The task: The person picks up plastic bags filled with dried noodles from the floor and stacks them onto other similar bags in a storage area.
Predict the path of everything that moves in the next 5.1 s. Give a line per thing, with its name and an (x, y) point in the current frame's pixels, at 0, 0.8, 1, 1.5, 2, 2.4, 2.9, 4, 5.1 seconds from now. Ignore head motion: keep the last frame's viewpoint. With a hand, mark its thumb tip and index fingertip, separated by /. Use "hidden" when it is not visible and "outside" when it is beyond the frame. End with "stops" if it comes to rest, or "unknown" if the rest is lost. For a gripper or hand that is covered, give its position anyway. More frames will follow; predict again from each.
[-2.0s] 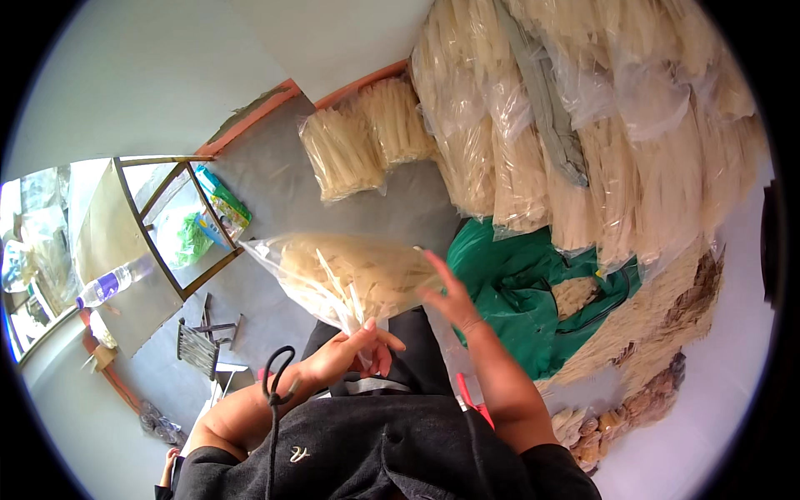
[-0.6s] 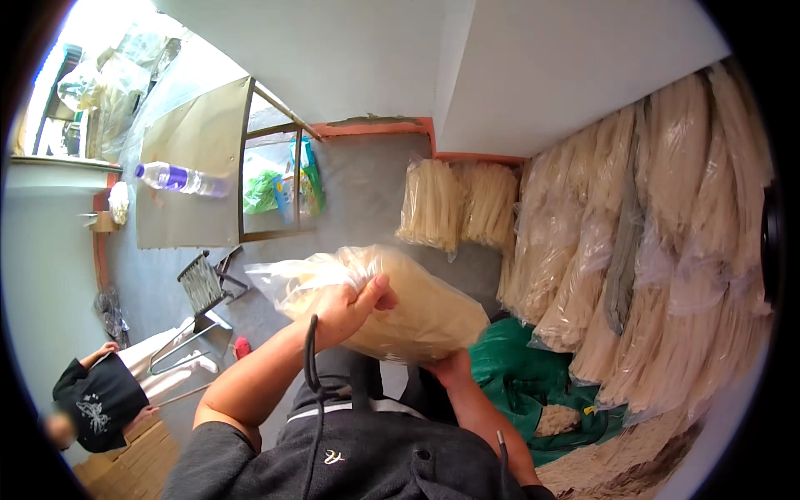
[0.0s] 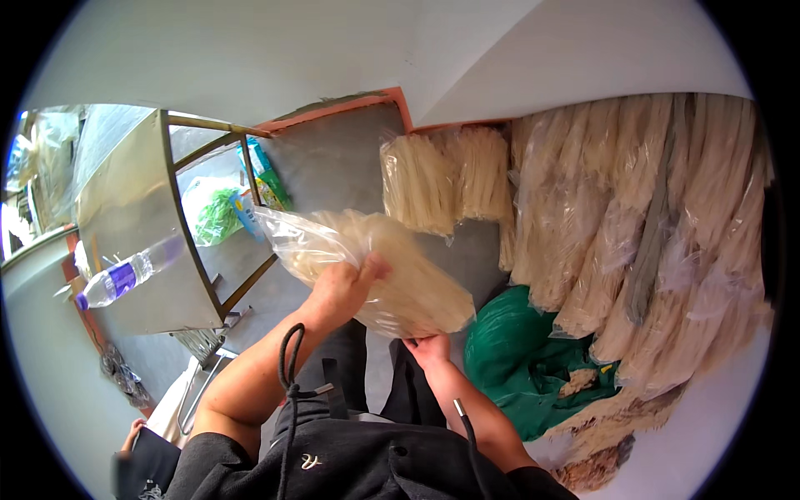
clear bag of dried noodles: (375, 275) (362, 255) (363, 255) (368, 245) (357, 217) (372, 234) (410, 230) (350, 143) (350, 143)
left hand: (375, 257)/(383, 270) (351, 212)/(356, 232) (349, 212)/(355, 232) (338, 213)/(352, 233) (401, 292)/(387, 328) (353, 280)/(368, 318) (328, 268)/(360, 273) (344, 201)/(339, 185) (366, 356)/(373, 350)
right hand: (437, 319)/(424, 313) (412, 301)/(400, 296) (416, 300)/(404, 295) (437, 291)/(414, 281) (432, 284)/(441, 250) (388, 286)/(381, 264) (387, 315)/(388, 305) (391, 235)/(392, 218) (434, 414)/(438, 407)

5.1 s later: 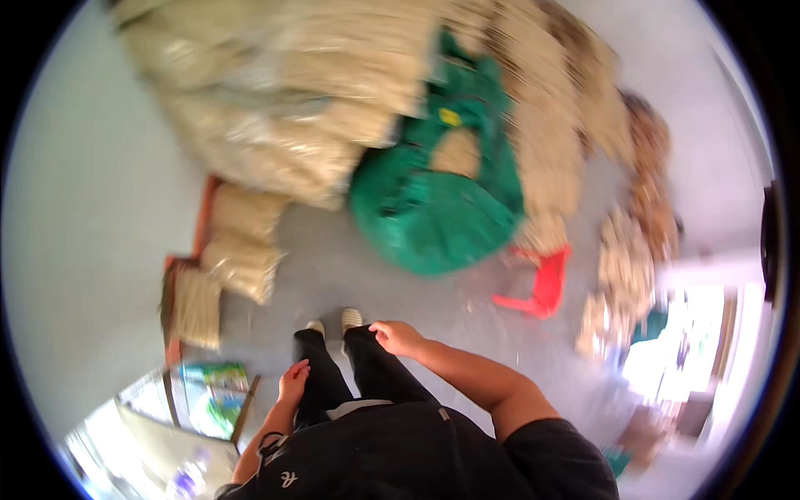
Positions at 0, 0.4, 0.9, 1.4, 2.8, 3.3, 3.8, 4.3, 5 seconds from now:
left hand: (304, 368)/(305, 360) (346, 350)/(348, 346) (468, 396)/(468, 393) (370, 358)/(368, 355) (519, 357)/(511, 358) (567, 342)/(563, 344) (592, 343)/(588, 343) (583, 365)/(580, 366) (620, 342)/(617, 342)
right hand: (378, 335)/(373, 328) (429, 405)/(425, 398) (486, 430)/(482, 426) (515, 374)/(512, 368) (550, 409)/(548, 405) (560, 423)/(558, 422) (593, 401)/(591, 398) (622, 365)/(620, 363) (621, 343)/(618, 345)

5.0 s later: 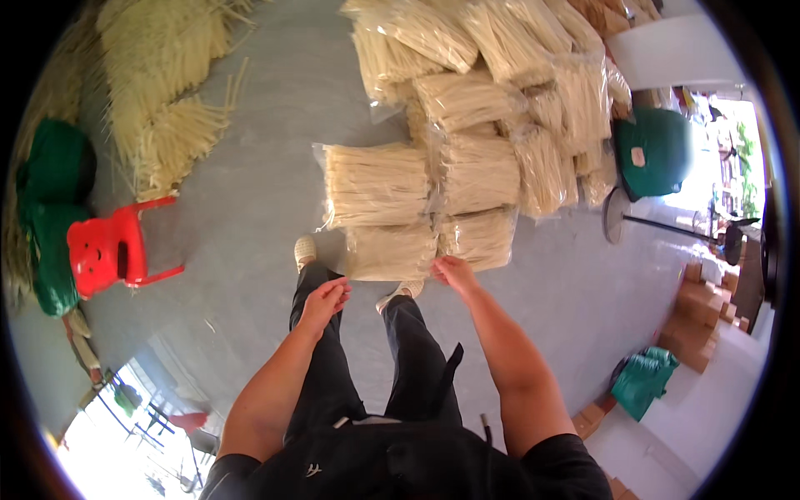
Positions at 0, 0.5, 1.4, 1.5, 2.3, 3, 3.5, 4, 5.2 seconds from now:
clear bag of dried noodles: (375, 185) (375, 185) (319, 187) (319, 185) (311, 220) (335, 244) (329, 241) (246, 291) (235, 464)
clear bag of dried noodles: (390, 250) (390, 250) (390, 250) (390, 250) (372, 262) (384, 282) (388, 263) (321, 284) (203, 433)
clear bag of dried noodles: (478, 172) (478, 172) (478, 172) (478, 172) (478, 172) (471, 170) (500, 159) hidden (140, 395)
left hand: (339, 285)/(346, 280) (355, 214)/(352, 195) (340, 229)/(348, 229) (343, 227)/(349, 227) (316, 273)/(324, 280) (344, 286)/(342, 296) (344, 278)/(348, 288) (254, 367)/(267, 369) (211, 458)/(217, 457)
right hand: (435, 258)/(431, 263) (424, 198)/(428, 197) (371, 219)/(365, 222) (387, 216)/(384, 218) (381, 275)/(379, 273) (430, 205)/(431, 211) (512, 199)/(514, 206) (446, 293)/(447, 297) (116, 411)/(119, 412)

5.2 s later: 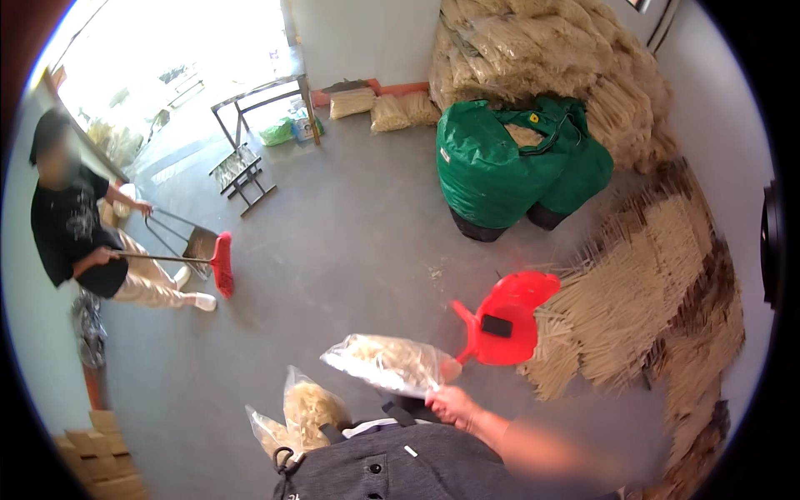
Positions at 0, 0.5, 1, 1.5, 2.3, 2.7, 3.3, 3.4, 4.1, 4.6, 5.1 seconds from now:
clear bag of dried noodles: (351, 102) (351, 102) (351, 102) (351, 102) (351, 102) (351, 102) (348, 89) (346, 81) (361, 113) (360, 113) (356, 82)
clear bag of dried noodles: (271, 435) (249, 289) (278, 173) (301, 119) (333, 121) (341, 120) (340, 125) (340, 125) (340, 128) (341, 130) (342, 124)
clear bag of dried noodles: (314, 407) (285, 263) (314, 171) (332, 116) (358, 117) (368, 116) (365, 117) (365, 117) (366, 119) (368, 121) (366, 114)
clear bag of dried noodles: (391, 364) (349, 139) (372, 69) (386, 63) (411, 82) (379, 69) stops
left hand: (312, 452)/(311, 455) (293, 317)/(290, 324) (289, 198)/(288, 196) (320, 132)/(319, 129) (353, 122)/(355, 119) (354, 112)/(357, 113) stops
right hand: (429, 395)/(429, 404) (401, 180)/(402, 184) (408, 102)/(408, 106) (417, 93)/(418, 93) (454, 88)/(453, 88) (392, 97)/(394, 100) (362, 78)/(362, 78) (353, 71)/(353, 72) (384, 109)/(386, 112) (376, 124)/(376, 129) (375, 99)/(364, 98)

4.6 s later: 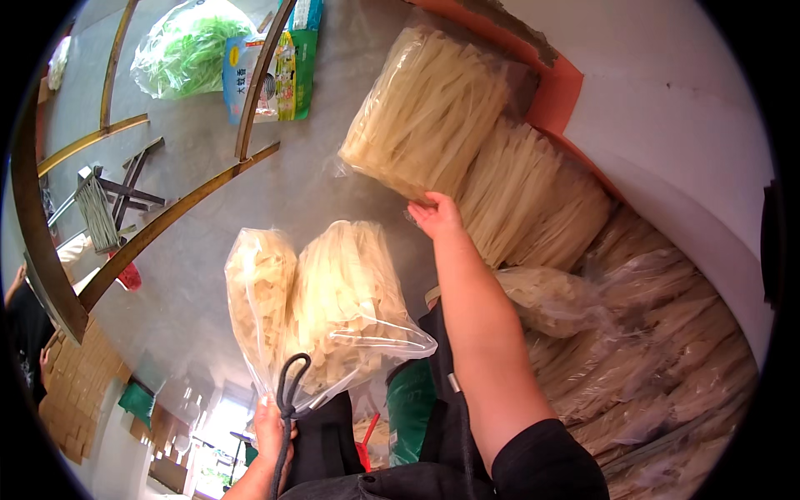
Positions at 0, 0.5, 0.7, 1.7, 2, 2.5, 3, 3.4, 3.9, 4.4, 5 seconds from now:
clear bag of dried noodles: (428, 112) (440, 153) stops
clear bag of dried noodles: (260, 297) (263, 302) (268, 306) (324, 318) (320, 316) (326, 308) (372, 352) (487, 316) (469, 187) (450, 185) (445, 181)
clear bag of dried noodles: (350, 302) (350, 304) (352, 311) (510, 80) (491, 94) (481, 69) stops
left hand: (270, 399)/(278, 403) (279, 395)/(286, 403) (281, 394)/(289, 402) (287, 392)/(298, 400) (289, 394)/(296, 399) (285, 394)/(294, 401) (367, 429)/(372, 436) (469, 424)/(477, 417) (471, 304)/(477, 288) (373, 168)/(388, 157) (362, 158)/(377, 149)
right hand: (428, 193)/(421, 193) (394, 341)/(373, 298) (389, 352)/(371, 328) (619, 163)/(604, 152) (583, 169)/(554, 154) (536, 134)/(518, 124) (428, 311)/(433, 294) (550, 271)/(544, 239) (447, 248)/(431, 222) (456, 225)/(444, 204) (462, 223)/(456, 200)

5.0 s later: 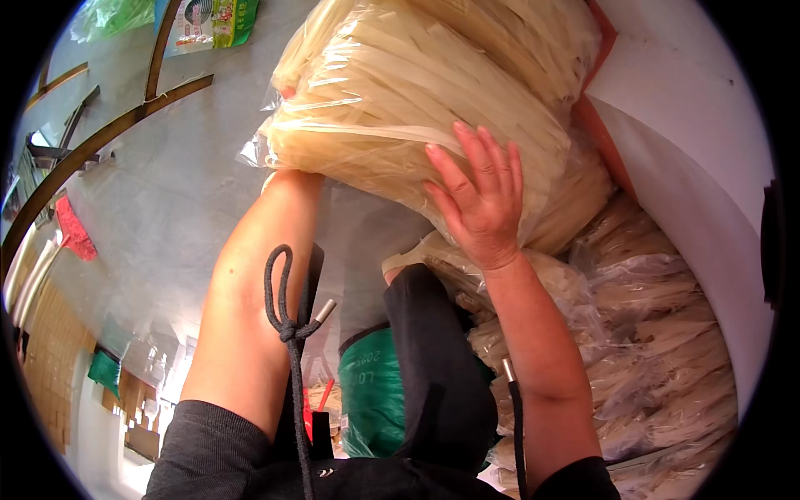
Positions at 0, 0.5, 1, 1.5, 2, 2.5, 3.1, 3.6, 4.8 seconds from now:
clear bag of dried noodles: (419, 119) (409, 127) (390, 131) (448, 95) (461, 109) (495, 132) stops
clear bag of dried noodles: (556, 290) (556, 290) (556, 290) (556, 290) (556, 290) (542, 308) (524, 433) (579, 368) (549, 214)
left hand: (307, 89)/(330, 79) (303, 100)/(326, 90) (253, 137)/(268, 134) (282, 80)/(284, 69) (412, 71)/(410, 11) (452, 285)/(502, 237) (487, 458)/(515, 446) outside (455, 196)/(428, 166)
right hand: (438, 186)/(433, 151) (426, 194)/(420, 166) (422, 215)/(434, 182) (515, 182)/(541, 174) (474, 168)/(521, 151) (536, 326)/(545, 308) (562, 461)/(568, 452) (579, 325)/(568, 296) (561, 266)/(579, 261)

